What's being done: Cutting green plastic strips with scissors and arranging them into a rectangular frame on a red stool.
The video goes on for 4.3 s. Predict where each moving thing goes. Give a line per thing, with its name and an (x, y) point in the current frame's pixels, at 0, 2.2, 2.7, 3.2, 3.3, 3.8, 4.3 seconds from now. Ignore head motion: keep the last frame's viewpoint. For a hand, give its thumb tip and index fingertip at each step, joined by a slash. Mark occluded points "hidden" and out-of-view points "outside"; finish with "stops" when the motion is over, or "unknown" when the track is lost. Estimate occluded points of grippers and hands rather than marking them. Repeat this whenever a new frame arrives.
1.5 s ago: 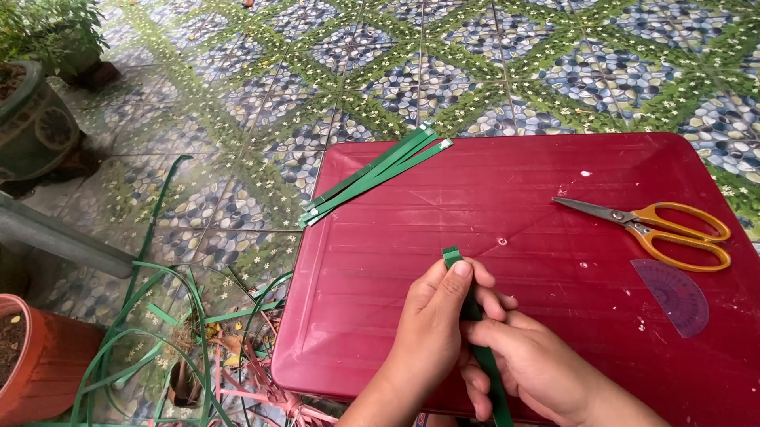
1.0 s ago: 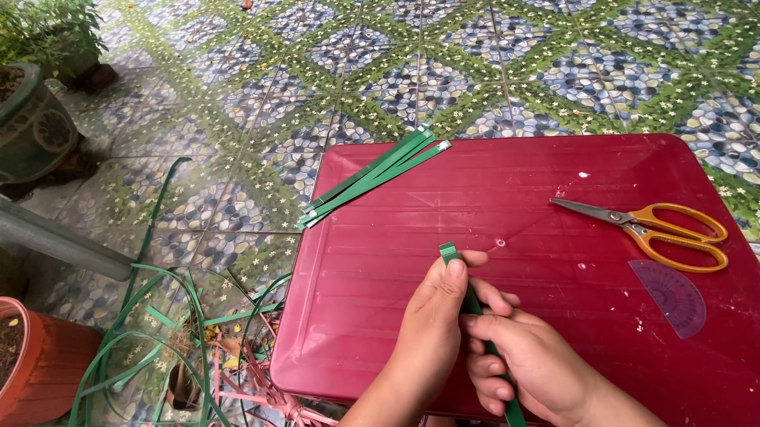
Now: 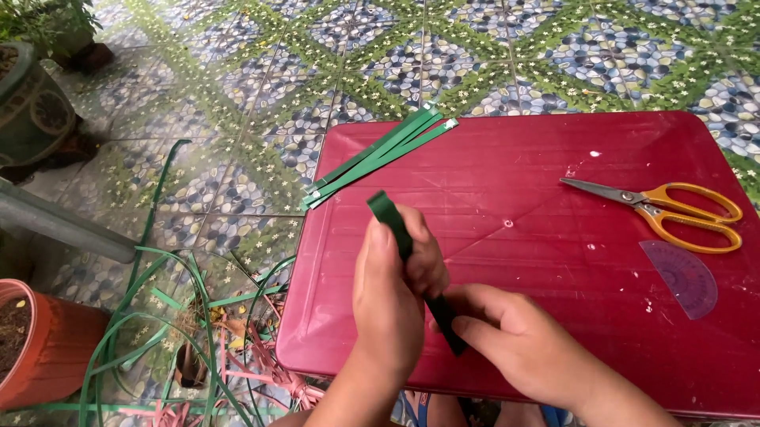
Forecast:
yellow-handled scissors: (655, 205) (655, 205) (655, 205) (655, 205) (655, 205) (661, 204) (585, 218)
bunch of green plastic strips: (413, 267) (498, 278) (487, 272) (470, 255) (465, 238) (479, 303) (442, 292)
left hand: (382, 227)/(422, 240) (494, 292)/(505, 309) (483, 286)/(492, 309) (461, 262)/(477, 298) (457, 241)/(469, 289) (492, 265)/(483, 309) (456, 258)/(447, 298)

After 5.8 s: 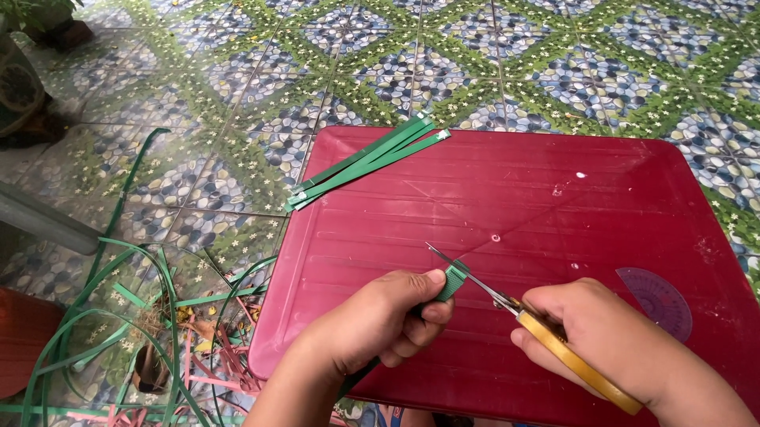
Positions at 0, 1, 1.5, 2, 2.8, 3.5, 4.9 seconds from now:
right hand: (511, 338)/(559, 345) (498, 344)/(535, 341) (508, 332)/(552, 347) (504, 340)/(545, 345) (500, 333)/(541, 345) (507, 330)/(540, 346) (509, 345)/(484, 318)

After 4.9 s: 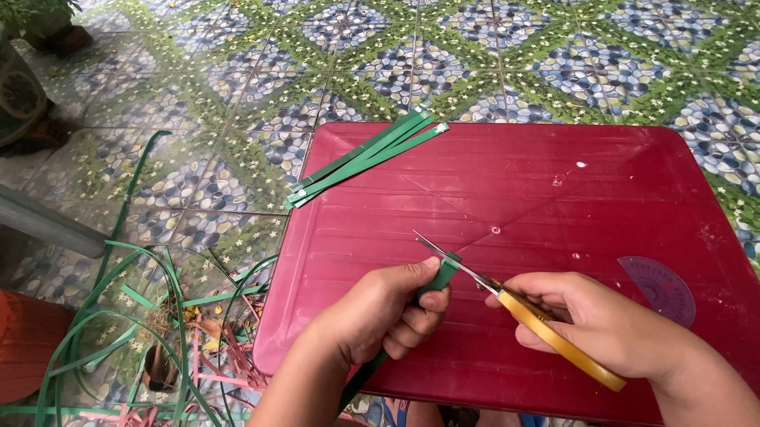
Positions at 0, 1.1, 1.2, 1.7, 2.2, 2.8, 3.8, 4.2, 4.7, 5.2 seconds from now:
yellow-handled scissors: (513, 300) (521, 281) (519, 280) (514, 279) (517, 279) (515, 280) (514, 277) (511, 278) (584, 243) (569, 242)
left hand: (437, 257)/(424, 303) (440, 253)/(432, 301) (437, 251)/(430, 299) (434, 248)/(427, 297) (431, 247)/(424, 295) (428, 246)/(419, 294) (433, 248)/(424, 297) (439, 253)/(430, 303) (422, 254)/(414, 301) (442, 252)/(441, 293)
right hand: (509, 334)/(484, 308) (537, 305)/(504, 266) (526, 301)/(503, 263) (512, 306)/(506, 281) (521, 304)/(510, 300) (519, 302)/(512, 297) (548, 304)/(502, 268) (523, 307)/(504, 283) (591, 284)/(565, 270) (577, 274)/(578, 252)

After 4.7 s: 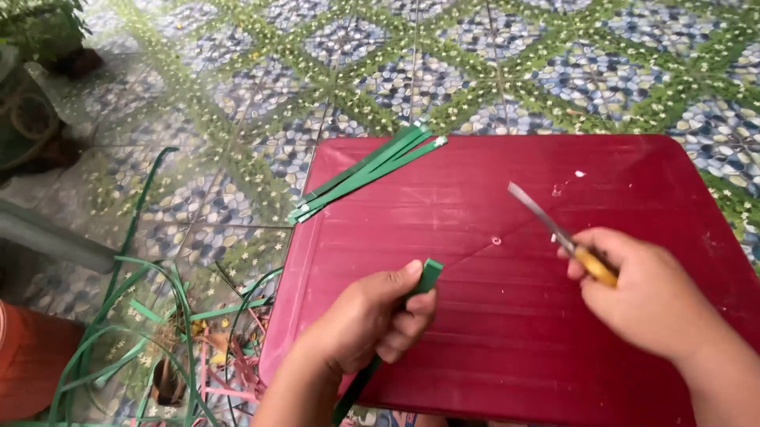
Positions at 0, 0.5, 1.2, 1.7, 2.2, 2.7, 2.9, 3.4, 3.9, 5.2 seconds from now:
yellow-handled scissors: (578, 250) (563, 249) (559, 254) (575, 248) (608, 234) (619, 226) stops
bunch of green plastic strips: (404, 306) (431, 312) (442, 329) (447, 326) (443, 324) (448, 322) (459, 318) (484, 305) (530, 286) (477, 306)
left hand: (419, 265)/(412, 311) (439, 262)/(439, 303) (451, 268)/(455, 301) (445, 265)/(455, 299) (439, 257)/(446, 291) (419, 242)/(444, 265) (410, 239)/(442, 251) (465, 275)/(464, 292) (461, 270)/(464, 271) (469, 276)/(467, 281)
right hand: (588, 291)/(562, 277) (574, 281)/(575, 259) (565, 283)/(571, 271) (578, 275)/(586, 267) (591, 251)/(628, 233) (523, 269)/(519, 269) (455, 324)/(456, 318) (476, 301)/(495, 322) (518, 279)/(512, 286) (475, 290)/(470, 306)

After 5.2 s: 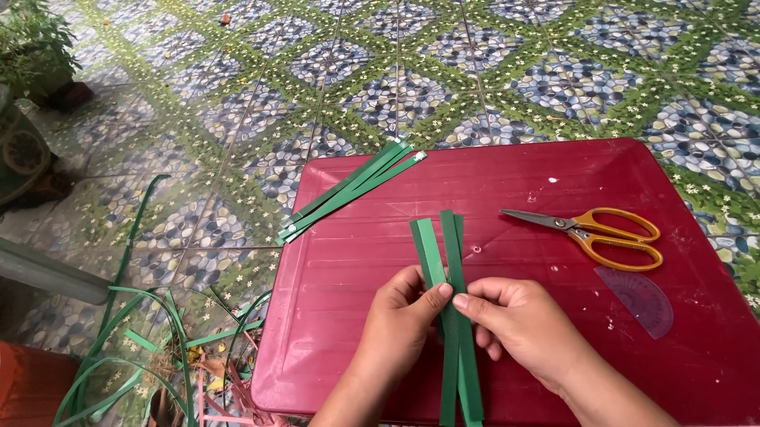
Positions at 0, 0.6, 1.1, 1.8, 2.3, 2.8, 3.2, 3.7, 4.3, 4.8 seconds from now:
bunch of green plastic strips: (458, 314) (461, 291) (461, 294) (458, 302) (460, 300) (451, 298) (452, 305) (448, 308) (442, 308) (433, 300)
left hand: (449, 286)/(447, 291) (465, 293)/(470, 272) (471, 312)/(470, 267) (477, 325)/(472, 282) (484, 330)/(476, 280) (482, 326)/(467, 291) (470, 331)/(476, 300) (458, 325)/(465, 294) (458, 328)/(464, 292) (436, 289)/(446, 268)
right hand: (456, 298)/(452, 315) (465, 294)/(460, 301) (458, 325)/(464, 320) (451, 343)/(453, 343) (454, 344)/(445, 335) (442, 353)/(441, 349) (439, 351)/(446, 359) (436, 350)/(437, 355) (439, 349)/(434, 355) (436, 367)/(452, 370)

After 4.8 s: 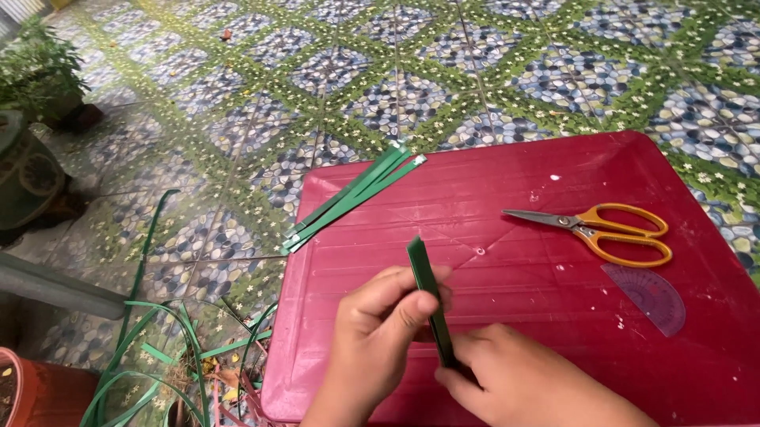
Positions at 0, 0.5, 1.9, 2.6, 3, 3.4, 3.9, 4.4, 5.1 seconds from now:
bunch of green plastic strips: (433, 306) (441, 321) (502, 296) (506, 300) (510, 297) (508, 296) (535, 269) (506, 274) (522, 271)
dark green plastic strip: hidden hidden (437, 318) (446, 308) (442, 312) (447, 314) (446, 309) (446, 307) (413, 298)
light green plastic strip: hidden hidden (490, 303) (491, 308) (497, 306) (490, 310) (489, 308) (489, 307) (512, 298)
left hand: (434, 296)/(444, 274) (431, 285)/(449, 273) (435, 293)/(418, 271) (449, 314)/(442, 286) (449, 330)/(439, 292) (457, 336)/(446, 290) (457, 324)/(446, 281) (463, 318)/(431, 293) (412, 311)/(407, 291)
right hand: (440, 373)/(457, 376) (446, 393)/(468, 404) (497, 310)/(494, 308) (497, 313)/(500, 301) (503, 312)/(504, 300) (498, 312)/(500, 297) (528, 275)/(514, 274) (484, 296)/(508, 297) (513, 307)/(533, 300)

